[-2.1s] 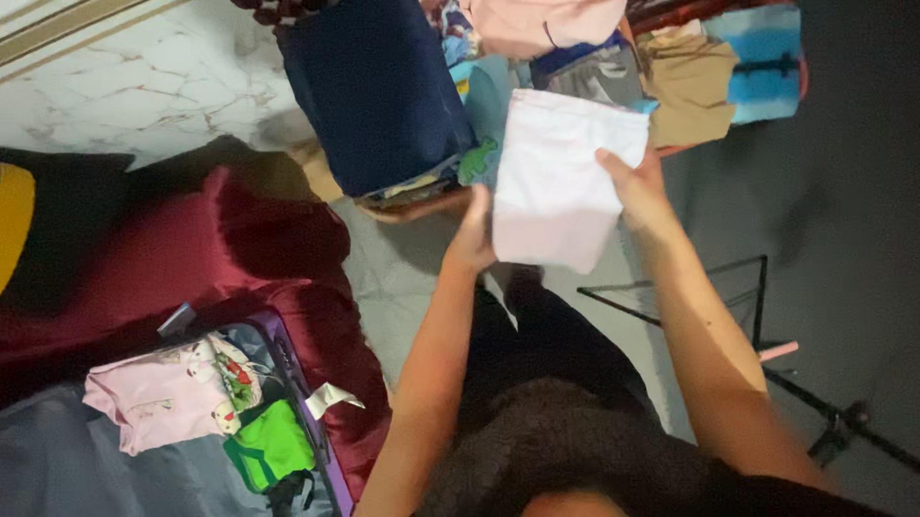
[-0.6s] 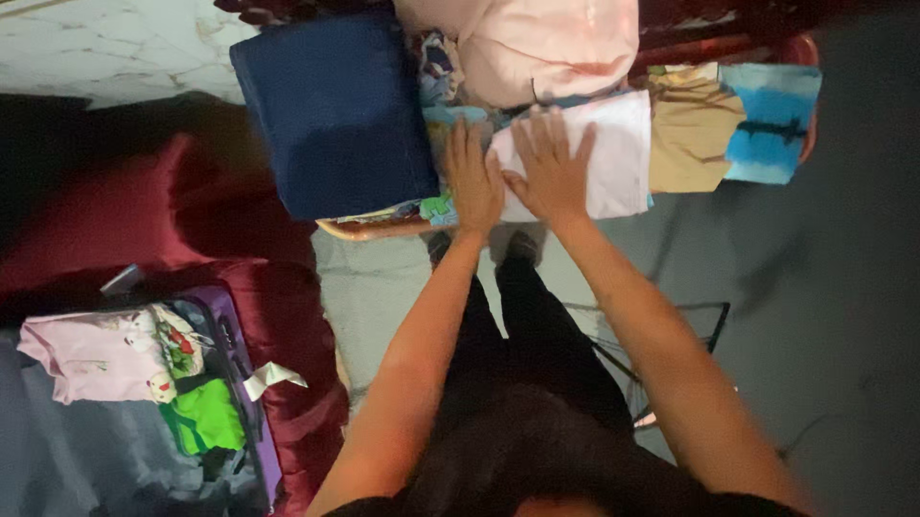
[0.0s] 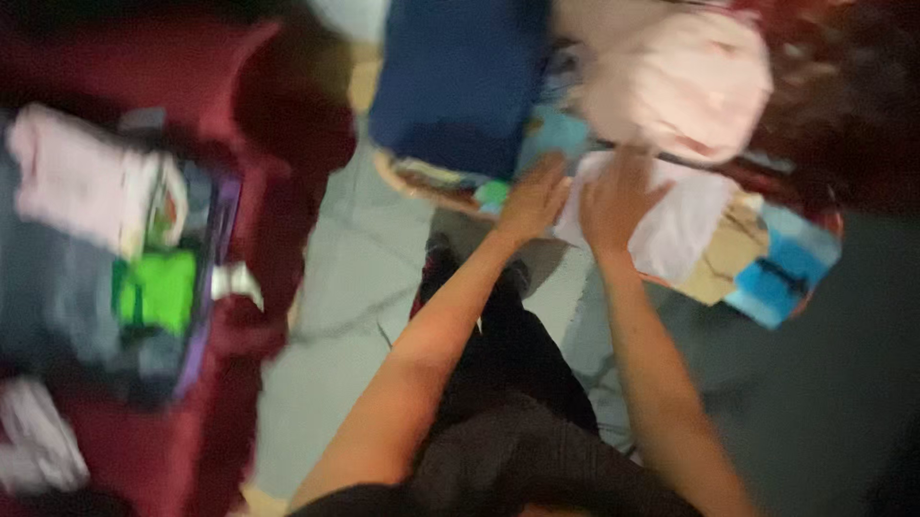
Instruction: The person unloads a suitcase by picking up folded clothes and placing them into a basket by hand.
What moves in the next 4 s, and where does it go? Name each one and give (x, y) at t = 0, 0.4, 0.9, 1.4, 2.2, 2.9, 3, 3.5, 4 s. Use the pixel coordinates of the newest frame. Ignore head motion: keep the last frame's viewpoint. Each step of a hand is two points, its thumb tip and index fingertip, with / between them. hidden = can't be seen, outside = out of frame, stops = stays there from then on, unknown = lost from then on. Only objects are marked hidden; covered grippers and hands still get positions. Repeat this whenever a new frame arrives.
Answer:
folded pale pink-white cloth: (654, 213) (561, 251) stops
bright green V-neck shirt: (155, 292) (155, 292) (155, 292) (201, 306) (157, 342) (395, 269) (453, 243) (638, 150) (654, 90)
left hand: (565, 182)/(561, 155) (324, 217)/(352, 199) (203, 349)/(224, 331) (212, 339)/(226, 340) (181, 351)/(180, 334) (393, 278)/(387, 241) (447, 248)/(443, 215) (593, 167)/(587, 134) (559, 148)/(561, 122)
right hand: (580, 182)/(613, 144) (333, 209)/(325, 166) (187, 323)/(169, 301) (216, 276)/(233, 261) (196, 321)/(207, 300) (440, 265)/(460, 230) (493, 246)/(509, 212) (645, 160)/(674, 145) (612, 87)/(633, 53)

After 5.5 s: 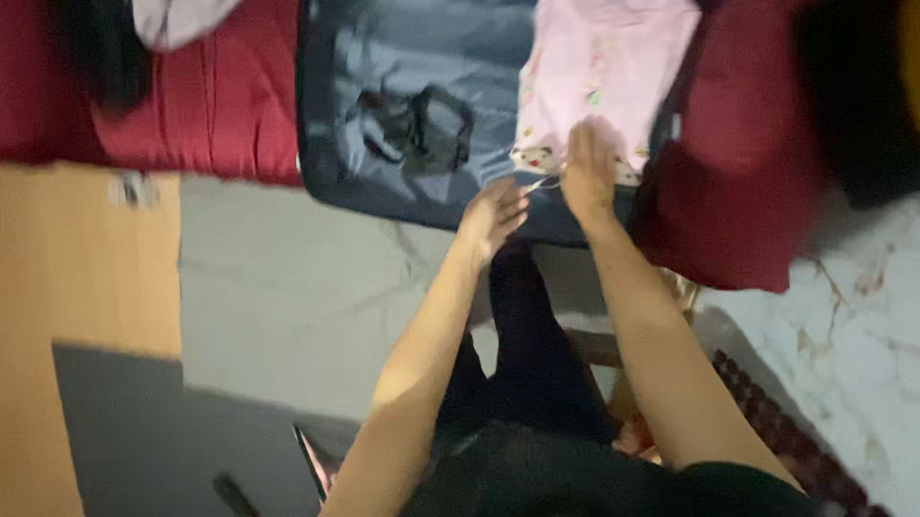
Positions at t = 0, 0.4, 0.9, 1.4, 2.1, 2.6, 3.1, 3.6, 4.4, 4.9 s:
pink buttoned pajama top: (601, 86) (586, 89) (581, 83) (545, 178) (534, 459) (577, 501) (586, 462) (615, 414) outside outside
left hand: (503, 185)/(513, 182) (510, 190)/(519, 191) (511, 170)/(526, 169) (508, 201)/(533, 195) (600, 444)/(612, 449) outside (671, 476)/(665, 476) (640, 394)/(633, 391) outside (641, 442)/(651, 443)
right hand: (570, 166)/(573, 129) (575, 162)/(558, 129) (579, 145)/(561, 117) (503, 364)/(509, 306) outside/(624, 511) outside outside outside outside outside

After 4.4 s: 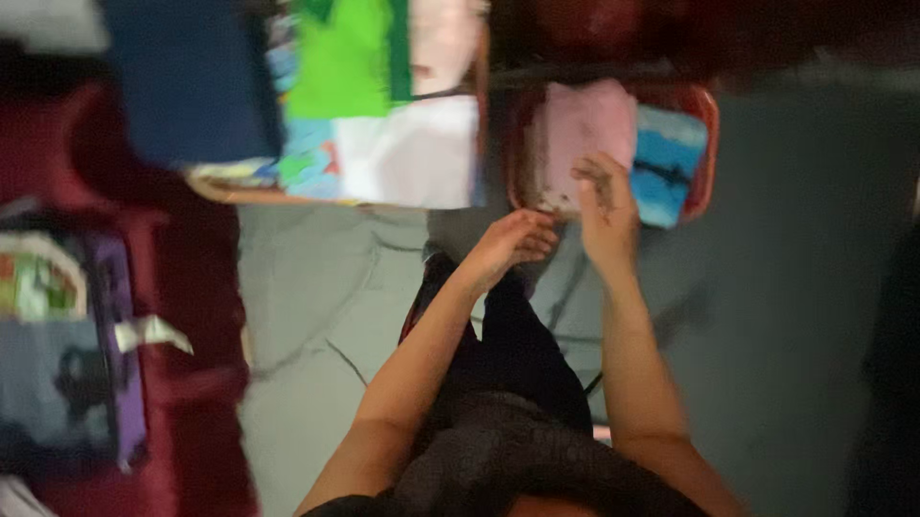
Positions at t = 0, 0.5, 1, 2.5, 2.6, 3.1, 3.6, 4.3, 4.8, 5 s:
green floral folded cloth: (36, 281) (36, 281) (36, 281) (1, 253) outside (70, 259) (308, 307) (487, 266) (512, 173) (656, 260)
left hand: (529, 216)/(547, 221) (230, 281)/(239, 266) (131, 366)/(131, 354) (114, 315)/(128, 295) (93, 300)/(109, 275) (158, 236)/(192, 221) (281, 250)/(329, 248) (464, 238)/(471, 230) (467, 173)/(463, 167) (475, 186)/(463, 186)
right hand: (583, 192)/(586, 155) (270, 237)/(253, 221) (134, 277)/(135, 266) (95, 224)/(108, 222) (99, 226)/(111, 221) (197, 247)/(190, 247) (372, 357)/(390, 333) (501, 308)/(516, 296) (524, 238)/(547, 236) (548, 227)/(582, 221)

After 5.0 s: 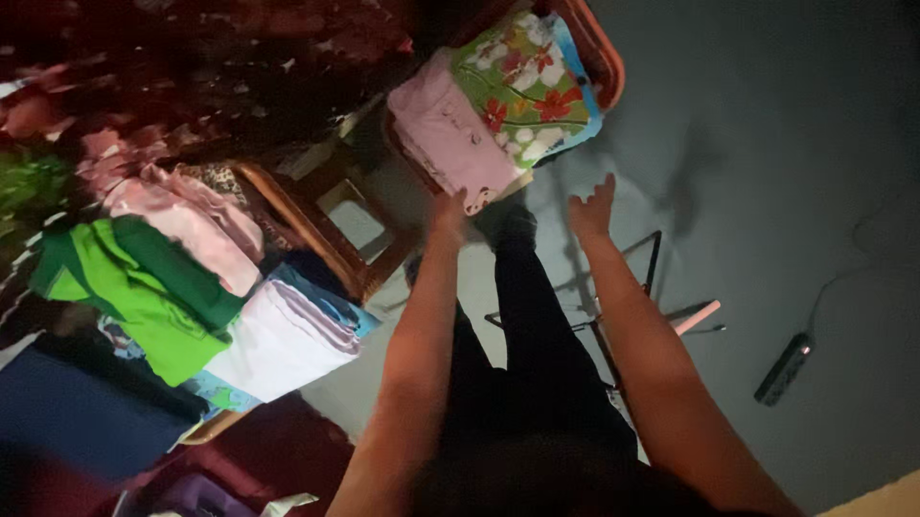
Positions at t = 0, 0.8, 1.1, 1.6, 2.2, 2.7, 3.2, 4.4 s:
cream leaf-print garment: outside outside outside outside outside outside outside (260, 503)
left hand: (466, 185)/(454, 189) (391, 249)/(401, 228) (300, 398)/(300, 383) (270, 479)/(269, 463) (228, 454)/(231, 439) (199, 443)/(207, 425) (254, 411)/(262, 397) (340, 358)/(354, 341)
right hand: (574, 196)/(615, 171) (523, 191)/(513, 179) (355, 338)/(346, 333) (254, 417)/(249, 412) (253, 345)/(259, 341) (252, 334)/(264, 326) (205, 388)/(211, 386) (392, 471)/(407, 430)

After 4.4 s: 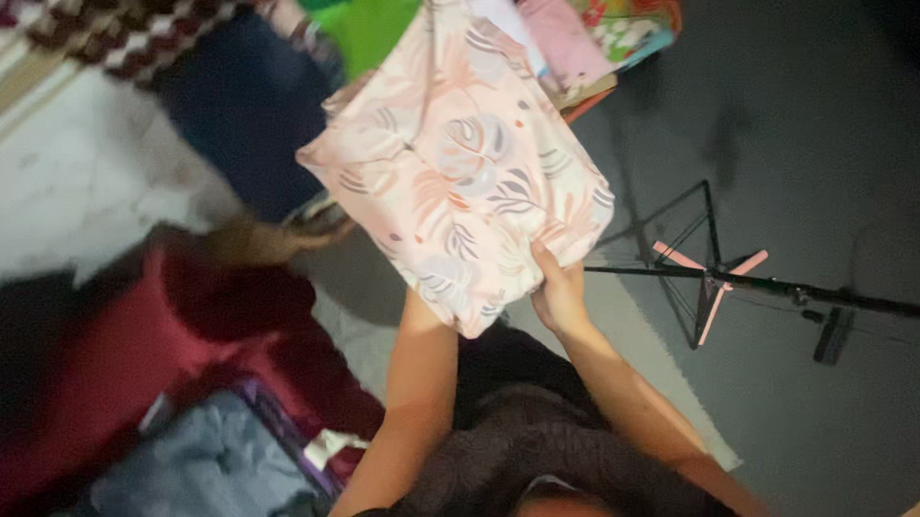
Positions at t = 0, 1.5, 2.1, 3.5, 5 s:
cream leaf-print garment: (460, 169) (622, 6) (622, 6) hidden hidden
purple hard-shell suitcase: (201, 467) (201, 467) (201, 467) (185, 448) (228, 410)
left hand: (429, 192)/(442, 178) (589, 130)/(588, 127) (558, 160)/(567, 145) outside (335, 483)/(343, 425)
right hand: (534, 246)/(539, 216) (649, 80)/(666, 63) (639, 37)/(631, 16) outside (282, 336)/(301, 351)

